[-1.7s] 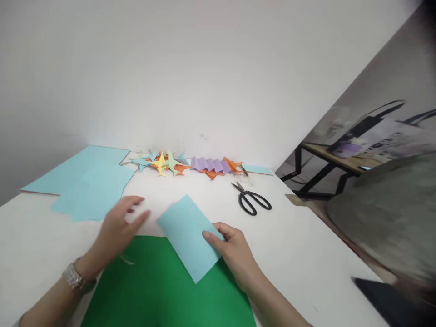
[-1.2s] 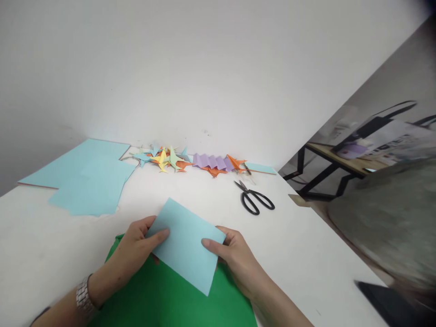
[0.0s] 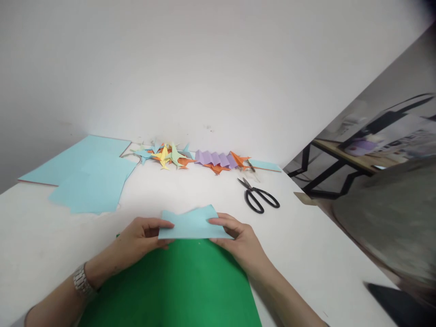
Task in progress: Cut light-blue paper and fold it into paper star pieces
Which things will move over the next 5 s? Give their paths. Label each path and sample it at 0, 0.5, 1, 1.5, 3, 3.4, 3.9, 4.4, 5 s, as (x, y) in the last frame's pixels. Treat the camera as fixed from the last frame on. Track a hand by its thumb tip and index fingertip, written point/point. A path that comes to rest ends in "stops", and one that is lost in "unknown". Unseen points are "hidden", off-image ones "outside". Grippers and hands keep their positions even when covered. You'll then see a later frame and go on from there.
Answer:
small light-blue paper rectangle: (194, 225) (191, 221) (191, 226) (190, 227) (180, 195) (183, 204) stops
left hand: (173, 242)/(178, 228) (176, 223)/(173, 227) (175, 221)/(175, 227) (175, 223)/(173, 232) (170, 191)/(164, 195) (170, 200)/(166, 203) stops
right hand: (211, 237)/(209, 223) (209, 223)/(217, 230) (211, 223)/(214, 232) (216, 218)/(217, 238) (205, 188)/(203, 196) (209, 196)/(205, 203) (209, 206)/(202, 207) (210, 201)/(206, 207) (209, 199)/(205, 210)

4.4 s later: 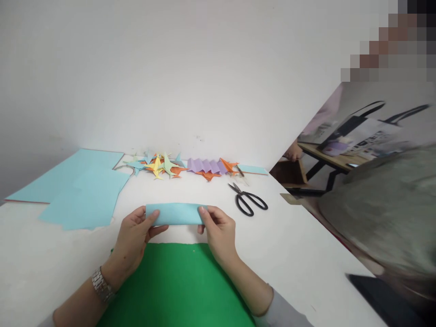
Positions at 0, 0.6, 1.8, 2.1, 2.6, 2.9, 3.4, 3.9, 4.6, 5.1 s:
small light-blue paper rectangle: (175, 214) (174, 215) (176, 217) (178, 213) (174, 220) (174, 226) (175, 226) (176, 226) stops
left hand: (162, 210)/(158, 212) (161, 210)/(158, 213) (158, 212)/(152, 218) (158, 208)/(153, 216) (152, 216)/(152, 223) (153, 220)/(153, 225) (156, 226)/(160, 231) (182, 248)/(175, 227) (187, 253)/(177, 226) (186, 253)/(177, 226)
right hand: (201, 208)/(198, 215) (201, 207)/(198, 218) (200, 208)/(200, 222) (204, 207)/(200, 213) (197, 212)/(195, 222) (195, 216)/(194, 226) (195, 217)/(194, 226) (194, 216)/(195, 227) stops

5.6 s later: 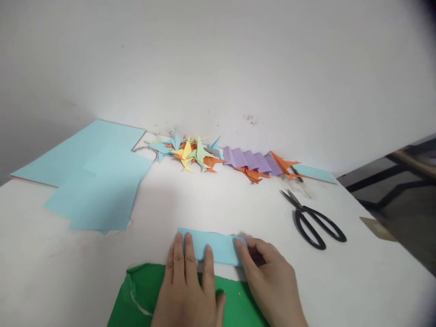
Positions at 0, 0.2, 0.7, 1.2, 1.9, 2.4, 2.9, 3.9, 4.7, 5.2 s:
left hand: (219, 287)/(208, 246) (216, 286)/(210, 247) (215, 284)/(209, 248) (205, 280)/(216, 249) (205, 279)/(217, 248) (205, 280)/(218, 248) (205, 279)/(218, 247) (214, 284)/(215, 247) (217, 287)/(214, 248) (212, 287)/(215, 250)
right hand: (237, 240)/(237, 245) (239, 239)/(241, 237) (243, 239)/(250, 238) (232, 268)/(231, 248) (233, 270)/(230, 252) (242, 265)/(234, 250) (242, 264)/(236, 248) (233, 268)/(232, 251) stops

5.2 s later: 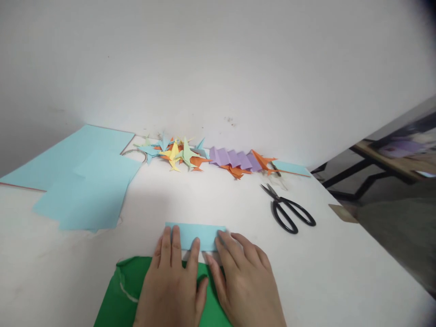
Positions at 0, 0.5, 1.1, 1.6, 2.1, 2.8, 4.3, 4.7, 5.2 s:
small light-blue paper rectangle: (195, 236) (196, 237) (196, 242) (198, 244) (199, 241) (212, 269) (209, 252) (207, 262) (202, 266)
left hand: (198, 273)/(200, 239) (200, 289)/(197, 242) (185, 285)/(174, 243) (185, 261)/(172, 250) (170, 254)/(182, 251) (198, 273)/(204, 267) (176, 251)/(179, 239) (208, 278)/(199, 283) (188, 242)/(175, 294)
right hand: (214, 254)/(214, 240) (195, 280)/(200, 241) (215, 271)/(221, 245) (225, 259)/(224, 249) (210, 256)/(205, 249) (237, 279)/(219, 272) (258, 268)/(238, 261) (248, 288)/(233, 280) (222, 315)/outside

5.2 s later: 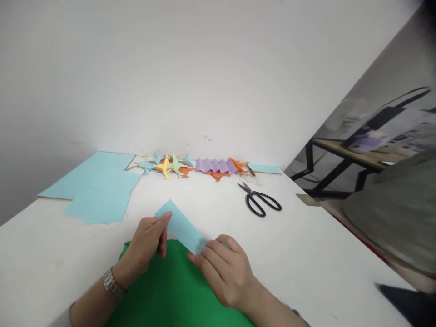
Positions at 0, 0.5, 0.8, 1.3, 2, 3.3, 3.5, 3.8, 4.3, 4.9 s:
small light-blue paper rectangle: (182, 228) (183, 236) (192, 257) (202, 264) (210, 281) (209, 233) (197, 251) (188, 249) (194, 260) (195, 262)
left hand: (173, 214)/(165, 244) (162, 207)/(163, 231) (178, 217)/(176, 242) (197, 247)/(189, 268) (211, 279)/(191, 303) (196, 242)/(179, 262) (198, 245)/(189, 248) (199, 250)/(184, 251) (202, 253)/(190, 251) (202, 253)/(192, 252)
right hand: (195, 255)/(202, 269) (191, 276)/(211, 286) (195, 244)/(196, 242) (199, 234)/(210, 249) (201, 239)/(213, 246) (212, 221)/(212, 231) (200, 239)/(201, 248) (184, 277)/(180, 249) (196, 241)/(194, 243) (196, 241)/(196, 245)

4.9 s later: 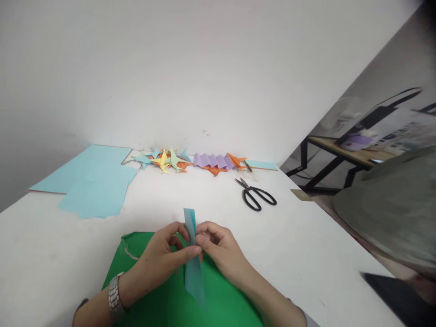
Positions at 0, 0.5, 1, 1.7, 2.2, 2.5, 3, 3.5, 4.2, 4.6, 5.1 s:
small light-blue paper rectangle: (193, 254) (194, 258) (196, 254) (196, 261) stops
left hand: (200, 246)/(190, 245) (198, 246)/(187, 245) (185, 248)/(191, 232) (176, 239)/(185, 231) (174, 239)/(186, 229) (177, 237)/(186, 229) (177, 238)/(189, 229) (177, 238)/(190, 228) (177, 240)/(192, 228) (177, 239)/(191, 229) (176, 237)/(188, 225)
right hand: (194, 234)/(194, 239) (194, 233)/(191, 234) (201, 226)/(198, 225) (206, 229)/(199, 223) (200, 235)/(191, 228) (197, 237)/(189, 231) (197, 239)/(187, 232) (200, 238)/(189, 237) stops

